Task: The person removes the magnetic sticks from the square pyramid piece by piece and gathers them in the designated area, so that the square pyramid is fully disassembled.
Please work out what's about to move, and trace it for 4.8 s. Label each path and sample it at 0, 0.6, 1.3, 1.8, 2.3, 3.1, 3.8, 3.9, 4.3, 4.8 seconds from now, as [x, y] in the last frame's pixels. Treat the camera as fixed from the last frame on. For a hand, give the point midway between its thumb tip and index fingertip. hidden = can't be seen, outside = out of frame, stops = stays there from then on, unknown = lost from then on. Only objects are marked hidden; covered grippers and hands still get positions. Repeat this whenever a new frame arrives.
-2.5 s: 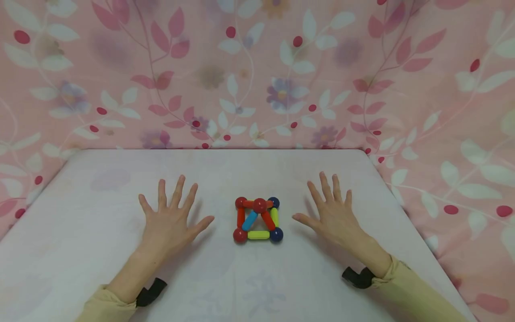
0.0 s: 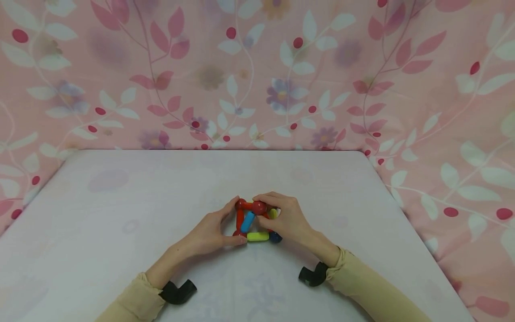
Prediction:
red magnetic ball: [259, 207] [265, 205] [276, 203] [282, 200] [286, 200] [290, 199] [293, 192] [293, 191] [294, 179] [294, 173]
red magnetic stick: [266, 216] [271, 225] [275, 221] [278, 219] [281, 219] stops
right hand: [254, 210] [259, 209] [272, 206] [277, 203] [281, 204] [286, 201] [289, 195] [289, 194] [292, 179] [292, 174]

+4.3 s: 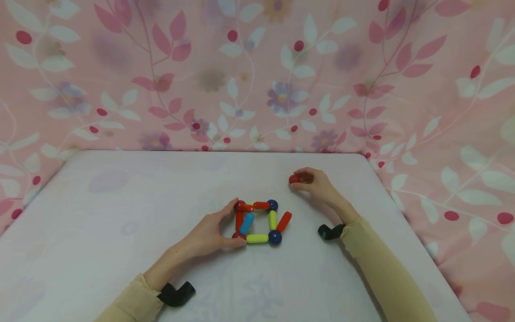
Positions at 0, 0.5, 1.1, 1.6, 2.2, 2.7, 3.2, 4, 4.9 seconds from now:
right hand: [292, 181] [292, 176] [293, 174] [293, 174] [303, 169] [291, 188] [282, 209] [276, 228] [279, 230]

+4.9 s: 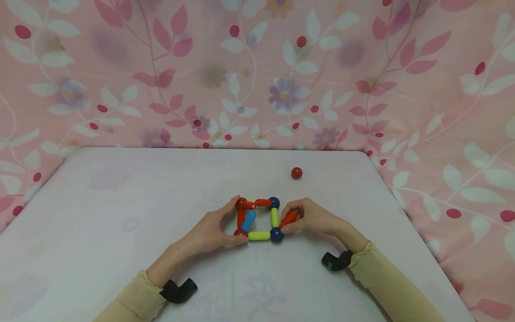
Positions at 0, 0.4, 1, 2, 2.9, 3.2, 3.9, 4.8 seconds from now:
red magnetic stick: [288, 218] [289, 219] [290, 220] [295, 189] [297, 173] [299, 178] stops
right hand: [281, 227] [282, 228] [282, 228] [287, 190] [299, 172] [301, 176] [303, 181] [303, 181]

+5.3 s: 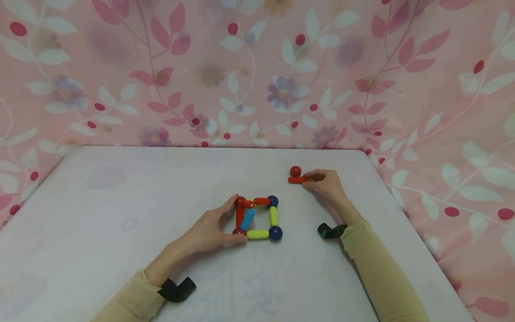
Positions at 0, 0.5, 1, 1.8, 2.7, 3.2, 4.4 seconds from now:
right hand: [303, 180] [303, 180] [302, 166] [265, 200] stops

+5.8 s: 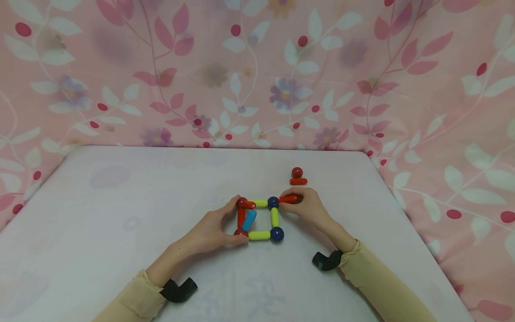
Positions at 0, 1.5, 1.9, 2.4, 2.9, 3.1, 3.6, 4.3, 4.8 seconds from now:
red magnetic stick: [288, 199] [291, 200] [300, 182] [303, 176] [302, 183] stops
right hand: [279, 203] [281, 202] [290, 184] [299, 176] [303, 182] [304, 184] [306, 186] stops

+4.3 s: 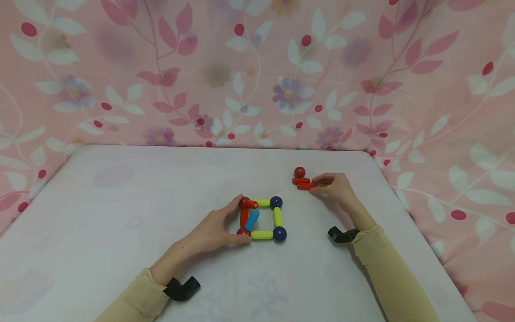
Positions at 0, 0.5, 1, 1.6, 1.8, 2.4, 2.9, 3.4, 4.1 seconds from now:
right hand: [311, 186] [311, 185] [314, 182] [272, 182] [258, 194] [251, 204] [250, 205] [255, 202] [255, 204]

